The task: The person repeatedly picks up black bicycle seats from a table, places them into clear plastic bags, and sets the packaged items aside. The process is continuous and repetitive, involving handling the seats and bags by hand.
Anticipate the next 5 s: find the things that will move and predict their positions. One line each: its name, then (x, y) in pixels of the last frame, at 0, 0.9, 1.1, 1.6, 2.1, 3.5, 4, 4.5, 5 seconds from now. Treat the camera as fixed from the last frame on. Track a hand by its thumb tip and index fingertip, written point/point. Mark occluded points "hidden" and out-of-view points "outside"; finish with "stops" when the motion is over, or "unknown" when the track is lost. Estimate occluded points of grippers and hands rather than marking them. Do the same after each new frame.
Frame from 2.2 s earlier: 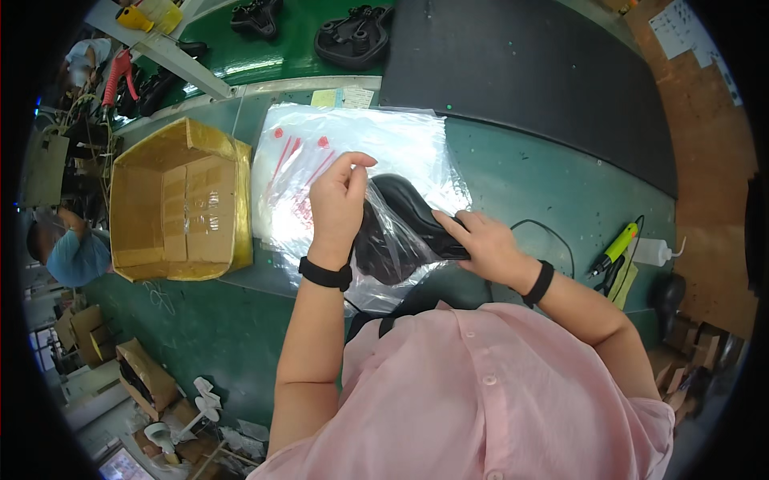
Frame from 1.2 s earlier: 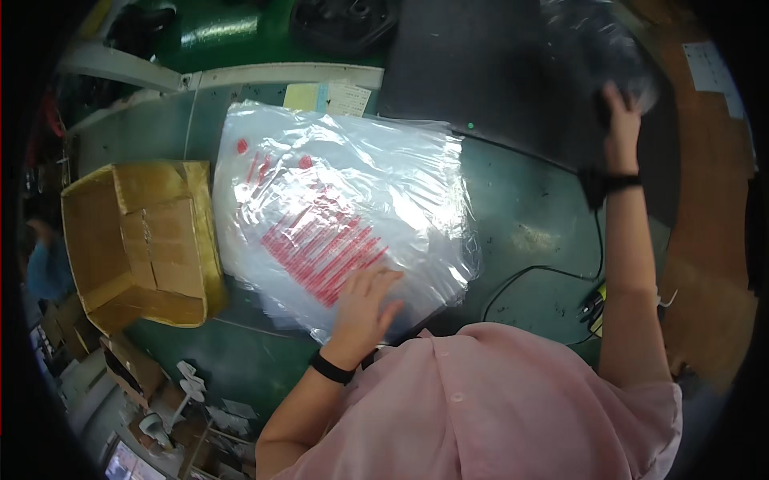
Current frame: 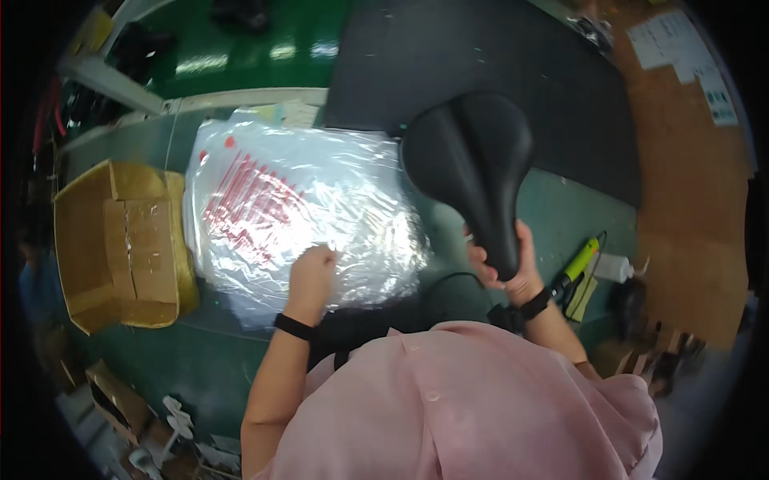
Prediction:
black bicycle seat: (473, 162) (378, 226) (375, 225) (394, 185) (344, 244) (580, 44) stops
clear plastic bag with red print: (306, 216) (299, 224) (294, 224) (311, 245) (309, 256) (575, 38) stops
black bicycle seat: (240, 12) (240, 12) (240, 12) (240, 12) (240, 12) outside (495, 179) (479, 241) (482, 237)
left hand: (330, 261)/(331, 255) (313, 253)/(314, 257) (321, 261)/(317, 263) (245, 271)/(253, 271) (339, 312)/(348, 295) (252, 228)/(235, 195) (352, 267)/(329, 243) (346, 254)/(332, 238) (323, 223)/(322, 225)
right hand: (521, 217)/(467, 229) (408, 287)/(409, 255) (408, 283)/(394, 269) (403, 255)/(410, 222) (398, 297)/(392, 265) (363, 11)/(330, 36) (500, 237)/(497, 209) (470, 272)/(468, 260) (477, 272)/(470, 264)

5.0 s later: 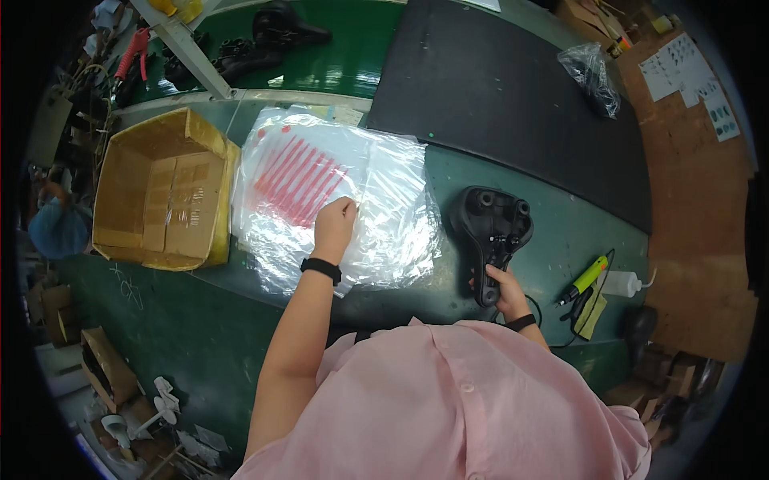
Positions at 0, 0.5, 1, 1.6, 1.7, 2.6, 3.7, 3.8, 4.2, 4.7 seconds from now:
black bicycle seat: (491, 232) (360, 175) (411, 177) (364, 234) (379, 218) (599, 103) stops
clear plastic bag with red print: (340, 202) (327, 203) (333, 217) (337, 217) (375, 208) (605, 111) stops
black bicycle seat: (285, 26) (285, 26) (285, 26) (285, 26) (285, 26) (339, 28) (591, 225) (584, 225) (506, 270) (459, 254)
clear plastic bag with red print: hidden hidden hidden hidden hidden (337, 206) (337, 206) (337, 206) (315, 200) (318, 204)
left hand: (354, 205)/(353, 208) (365, 228)/(358, 230) (283, 238)/(285, 236) (345, 251)/(351, 249) (381, 290)/(384, 283) (369, 267)/(374, 233) (376, 270)/(371, 234) (375, 268)/(371, 236) (364, 250)/(356, 254) (345, 230)/(348, 234)
right hand: (487, 267)/(481, 262) (373, 216)/(371, 205) (409, 221)/(420, 199) (408, 271)/(404, 242) (404, 262)/(403, 241) (377, 53)/(383, 23) (508, 276)/(533, 236) (503, 276)/(530, 237) (466, 294)/(488, 266) (443, 283)/(442, 258)

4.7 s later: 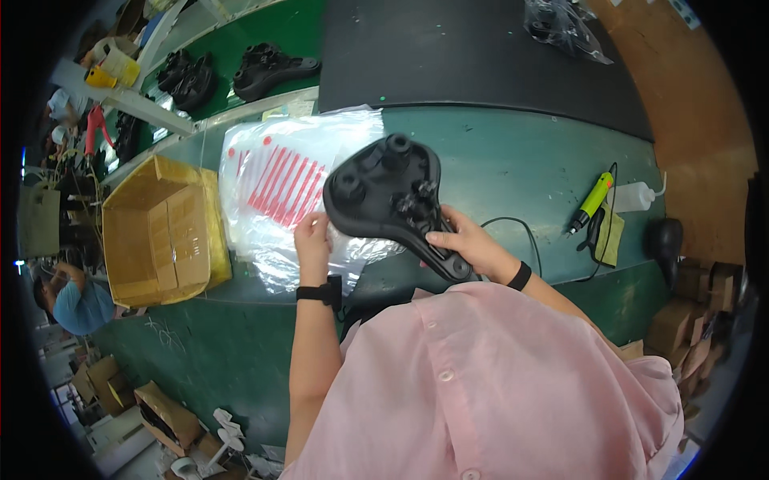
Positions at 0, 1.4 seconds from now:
black bicycle seat: (392, 198) (321, 168)
right hand: (425, 238)/(423, 214) (358, 190)/(352, 191)

